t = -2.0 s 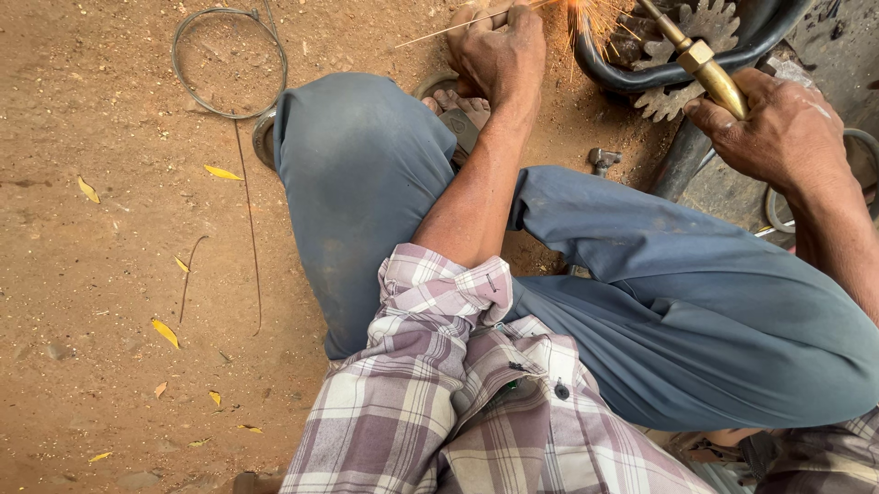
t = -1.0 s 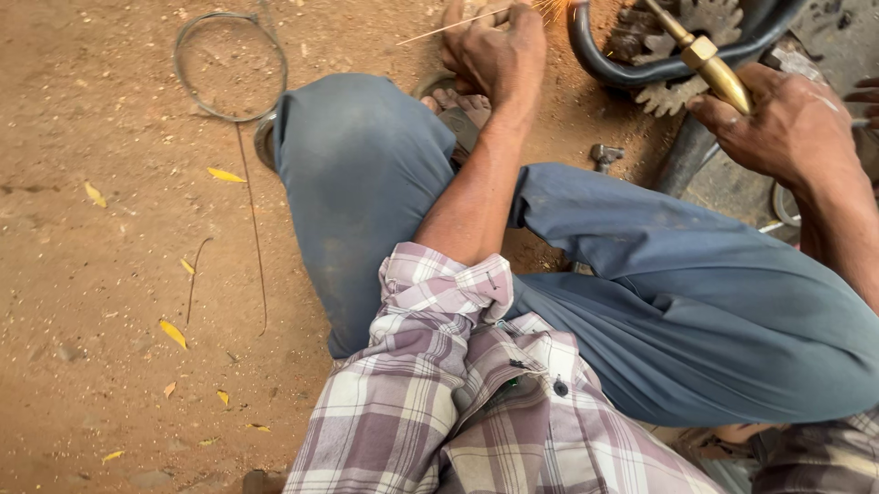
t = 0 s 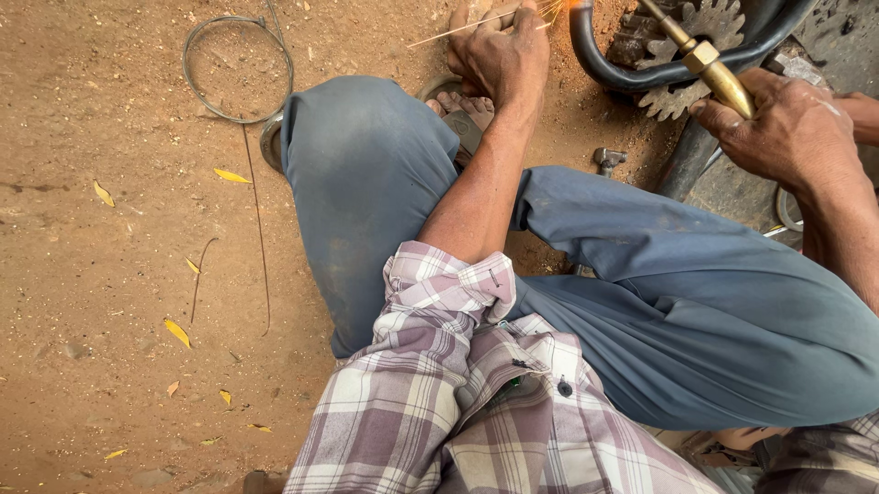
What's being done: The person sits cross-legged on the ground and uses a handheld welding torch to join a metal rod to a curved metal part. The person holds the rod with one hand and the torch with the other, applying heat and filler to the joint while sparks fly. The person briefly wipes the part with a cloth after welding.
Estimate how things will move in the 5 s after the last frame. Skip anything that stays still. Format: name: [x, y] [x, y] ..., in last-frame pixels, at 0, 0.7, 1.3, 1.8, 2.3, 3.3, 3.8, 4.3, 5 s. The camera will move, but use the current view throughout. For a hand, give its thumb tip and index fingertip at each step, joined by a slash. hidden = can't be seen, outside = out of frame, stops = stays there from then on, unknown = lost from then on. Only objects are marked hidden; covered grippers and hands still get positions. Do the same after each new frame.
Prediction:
brass welding torch: [699, 59] [698, 59] [700, 62] [695, 62] [687, 58] [723, 26] hidden hidden [588, 193]
thin filler rod: [459, 29] [452, 32] [451, 32] [450, 30] [445, 30] [419, 11] [777, 230] hidden hidden
left hand: [533, 8]/[531, 22] [521, 7]/[519, 13] [518, 6]/[512, 9] [512, 5]/[510, 8] [509, 1]/[506, 3] outside [535, 22]/[532, 21] [483, 270]/[484, 242] [586, 224]/[576, 196]
right hand: [702, 109]/[740, 99] [702, 111]/[737, 105] [706, 114]/[735, 100] [704, 114]/[731, 100] [696, 106]/[726, 88] [717, 88]/[753, 88] unknown

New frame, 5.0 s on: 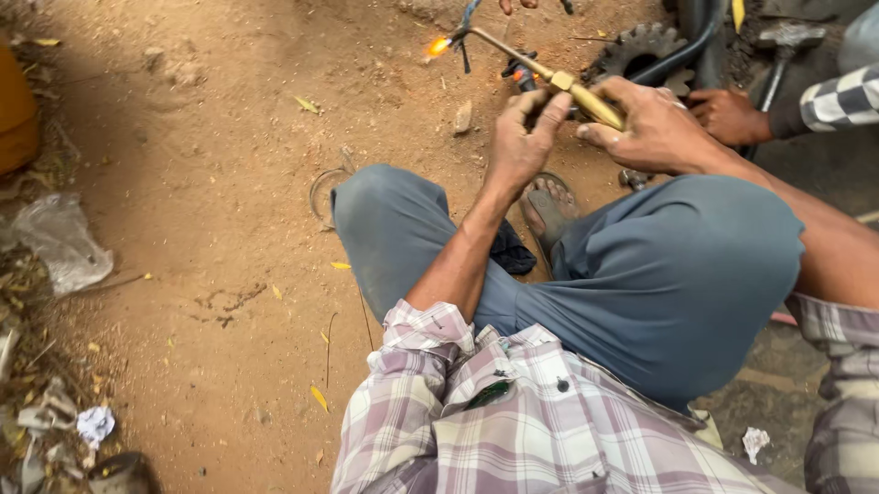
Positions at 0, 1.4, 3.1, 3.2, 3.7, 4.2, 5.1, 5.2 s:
brass welding torch: [563, 85] outside hidden hidden outside outside outside outside
curved black metal pipe assembly: [657, 71] [579, 51] outside outside outside outside outside outside
dark navy cloth: [511, 250] [576, 64] hidden outside [713, 21] [684, 7] [735, 29] [738, 25]
left hand: [559, 102]/[558, 93] [589, 67]/[588, 72] outside outside [701, 36]/outside [685, 50]/outside [698, 77]/[720, 23] [700, 76]/[726, 20]
right hand: [586, 135]/[598, 99] [696, 24]/outside [797, 154]/[804, 150] [809, 159]/[816, 154] outside outside outside outside

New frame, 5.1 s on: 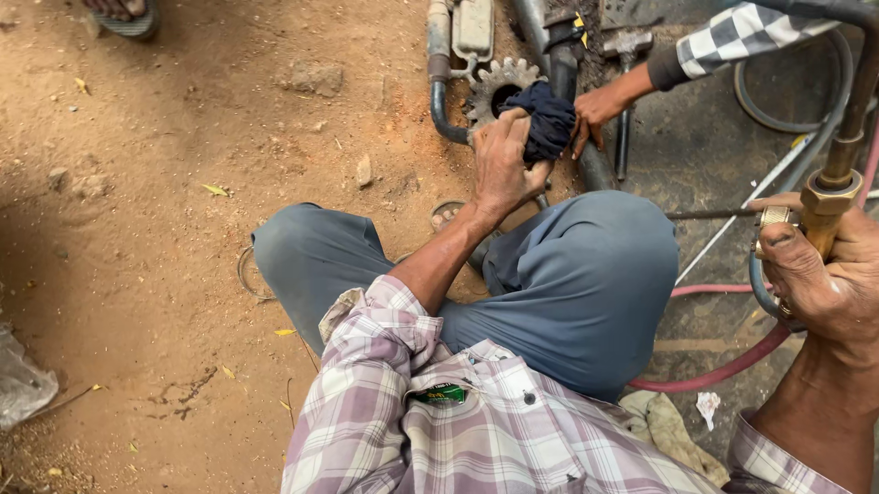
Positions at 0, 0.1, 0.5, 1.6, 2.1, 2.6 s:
brass welding torch: [828, 195] [837, 202] [858, 261] hidden hidden hidden
curved black metal pipe assembly: [562, 71] [565, 68] [584, 65] [437, 160] stops
dark navy cloth: [544, 119] [545, 116] [555, 116] [251, 210] [384, 324] [345, 345]
left hand: [541, 161]/[529, 121] [543, 159]/[532, 118] [548, 159]/[543, 115] [244, 243]/[240, 228] [360, 287]/[351, 278] [323, 252]/[326, 242]
right hand: [769, 228]/[760, 209] [775, 237]/[767, 217] [794, 285]/[788, 262] unknown

